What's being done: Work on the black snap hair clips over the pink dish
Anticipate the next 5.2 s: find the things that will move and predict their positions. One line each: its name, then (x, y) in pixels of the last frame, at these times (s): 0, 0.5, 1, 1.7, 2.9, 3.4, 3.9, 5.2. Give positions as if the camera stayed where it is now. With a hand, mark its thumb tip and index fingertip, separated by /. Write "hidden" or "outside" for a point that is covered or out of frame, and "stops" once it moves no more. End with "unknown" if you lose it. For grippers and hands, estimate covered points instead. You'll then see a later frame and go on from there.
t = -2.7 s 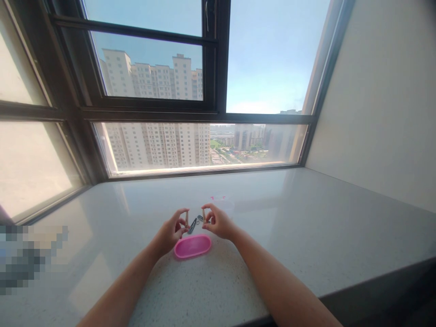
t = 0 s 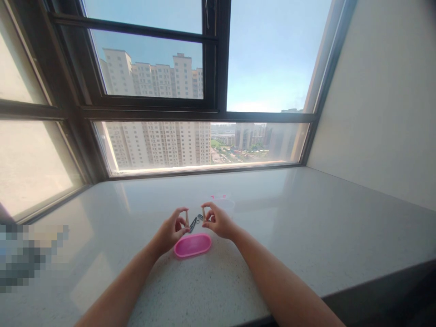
beige hair clip: (203, 215) (204, 215) (205, 215) (205, 215) (204, 240) (203, 240) (208, 221) (204, 218)
right hand: (204, 227)/(202, 208) (203, 228)/(203, 209) (203, 226)/(203, 209) (203, 227)/(203, 209) (203, 227)/(201, 217) (207, 235)/(197, 238) (201, 226)/(200, 225) (202, 231)/(201, 211)

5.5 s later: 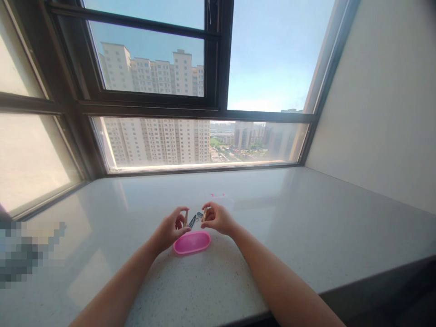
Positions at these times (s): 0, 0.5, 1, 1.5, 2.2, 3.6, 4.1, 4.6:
beige hair clip: (204, 215) (202, 217) (203, 214) (195, 217) (192, 229) (202, 216) (201, 217) (199, 219)
left hand: (190, 228)/(189, 211) (190, 229)/(189, 211) (191, 228)/(189, 211) (192, 218)/(187, 205) (192, 228)/(191, 213) stops
right hand: (201, 228)/(202, 211) (203, 213)/(204, 213) (202, 218)/(204, 210) (194, 221)/(193, 211) (194, 233)/(184, 215) (200, 225)/(199, 208) (202, 228)/(204, 195) (201, 230)/(199, 200)

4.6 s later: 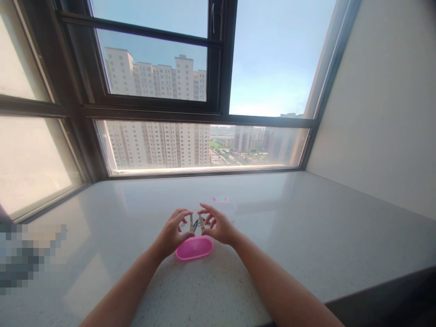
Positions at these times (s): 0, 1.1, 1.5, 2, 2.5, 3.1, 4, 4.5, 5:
left hand: (194, 232)/(195, 214) (191, 232)/(192, 213) (192, 233)/(193, 215) (191, 234)/(192, 215) (191, 231)/(190, 214) (192, 228)/(189, 212) (188, 226)/(187, 209) (191, 229)/(191, 210) (193, 232)/(193, 214)
right hand: (203, 235)/(201, 204) (201, 240)/(197, 226) (205, 232)/(197, 217) (205, 235)/(197, 216) (200, 238)/(198, 213) (202, 237)/(197, 218) (204, 232)/(202, 213) stops

